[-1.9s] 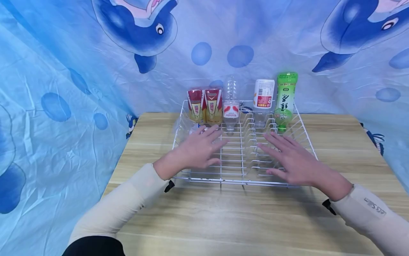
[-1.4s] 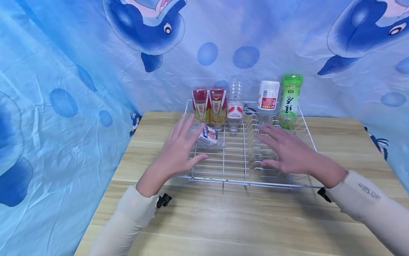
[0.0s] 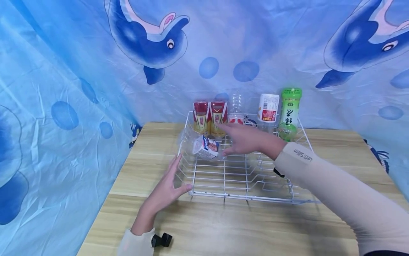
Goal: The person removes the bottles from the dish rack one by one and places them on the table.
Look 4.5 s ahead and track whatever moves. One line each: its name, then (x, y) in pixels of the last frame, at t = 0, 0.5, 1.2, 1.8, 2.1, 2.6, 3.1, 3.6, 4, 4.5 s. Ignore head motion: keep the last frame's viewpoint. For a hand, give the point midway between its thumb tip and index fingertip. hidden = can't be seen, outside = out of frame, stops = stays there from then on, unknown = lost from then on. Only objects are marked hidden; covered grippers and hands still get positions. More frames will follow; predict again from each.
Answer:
clear bottle with blue and white portrait label: (204, 145) (204, 145) (200, 145) (200, 145) (201, 142) (208, 135) (220, 130) (236, 128) (245, 130) (252, 133)
left hand: (183, 169) (181, 171) (182, 171) (181, 171) (182, 171) (181, 171) (182, 171) (182, 171) (182, 171) (189, 158)
right hand: (215, 140) (205, 143) (201, 147) (201, 148) (204, 149) (211, 139) (222, 134) (238, 130) (247, 131) (251, 132)

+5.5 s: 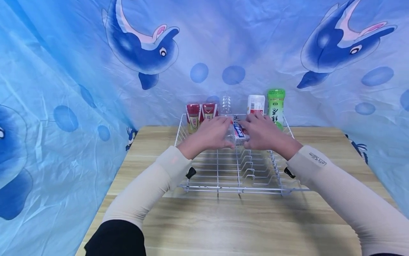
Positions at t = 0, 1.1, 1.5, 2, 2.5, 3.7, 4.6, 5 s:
clear bottle with blue and white portrait label: (238, 130) (239, 133) (242, 133) (240, 130) (236, 129) (222, 122) (210, 112) (201, 110)
left hand: (231, 133) (231, 140) (229, 139) (227, 136) (224, 133) (211, 129) (202, 121) (195, 119)
right hand: (238, 134) (238, 134) (253, 129) (278, 142) (290, 158) (293, 161) unknown

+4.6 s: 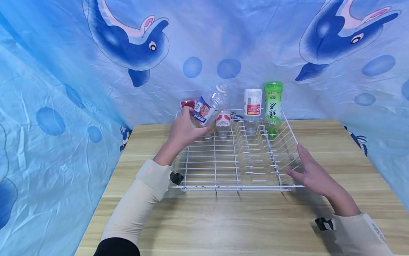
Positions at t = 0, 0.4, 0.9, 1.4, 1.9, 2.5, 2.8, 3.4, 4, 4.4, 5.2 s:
clear bottle with blue and white portrait label: (205, 109) (196, 108) (182, 106) (167, 104) (154, 108) (150, 118) (153, 121) (154, 126) (155, 129) (155, 130) (158, 134)
left hand: (197, 119) (189, 117) (177, 116) (164, 114) (152, 118) (149, 127) (151, 129) (151, 132) (152, 136) (153, 137) (155, 140)

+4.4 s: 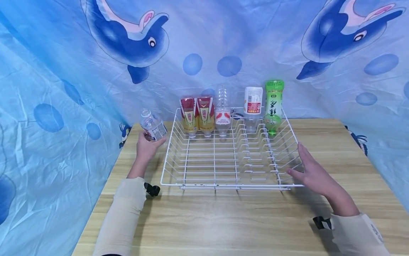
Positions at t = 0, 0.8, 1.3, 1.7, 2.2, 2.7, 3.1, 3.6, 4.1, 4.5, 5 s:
clear bottle with blue and white portrait label: (154, 127) (157, 131) (158, 133) (158, 133) (158, 132) (158, 132) (162, 136) stops
left hand: (152, 135) (154, 138) (155, 139) (155, 139) (154, 139) (149, 135) (144, 125) (161, 116) (172, 112) (181, 114) (182, 114)

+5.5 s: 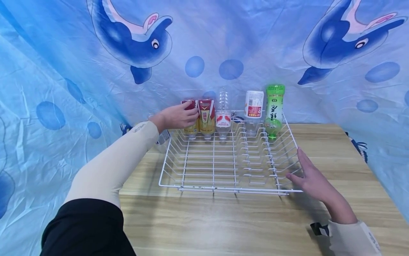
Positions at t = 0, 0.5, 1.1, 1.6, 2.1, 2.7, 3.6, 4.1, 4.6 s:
bottle with red and gold label: (190, 119) (189, 118) (187, 119) (187, 118) (187, 118) (186, 119) (190, 125) (199, 128) (204, 128)
left hand: (184, 117) (186, 119) (183, 119) (184, 119) (183, 119) (181, 118) (185, 125) (192, 125) (196, 128)

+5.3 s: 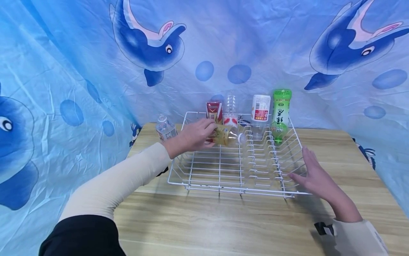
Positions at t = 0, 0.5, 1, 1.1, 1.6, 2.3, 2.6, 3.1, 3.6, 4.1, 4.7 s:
bottle with red and gold label: (219, 134) (222, 131) (223, 126) (225, 126) (229, 125) (237, 130) (240, 132) (241, 132) (243, 133) (250, 131) (268, 132)
left hand: (212, 136) (214, 134) (214, 129) (215, 129) (219, 128) (228, 132) (231, 134) (231, 135) (226, 141) (212, 153) (194, 162)
right hand: (295, 160) (284, 150) (274, 143) (273, 141) (256, 136) (240, 130) (238, 134) (237, 136) (240, 136) (248, 135) (265, 137)

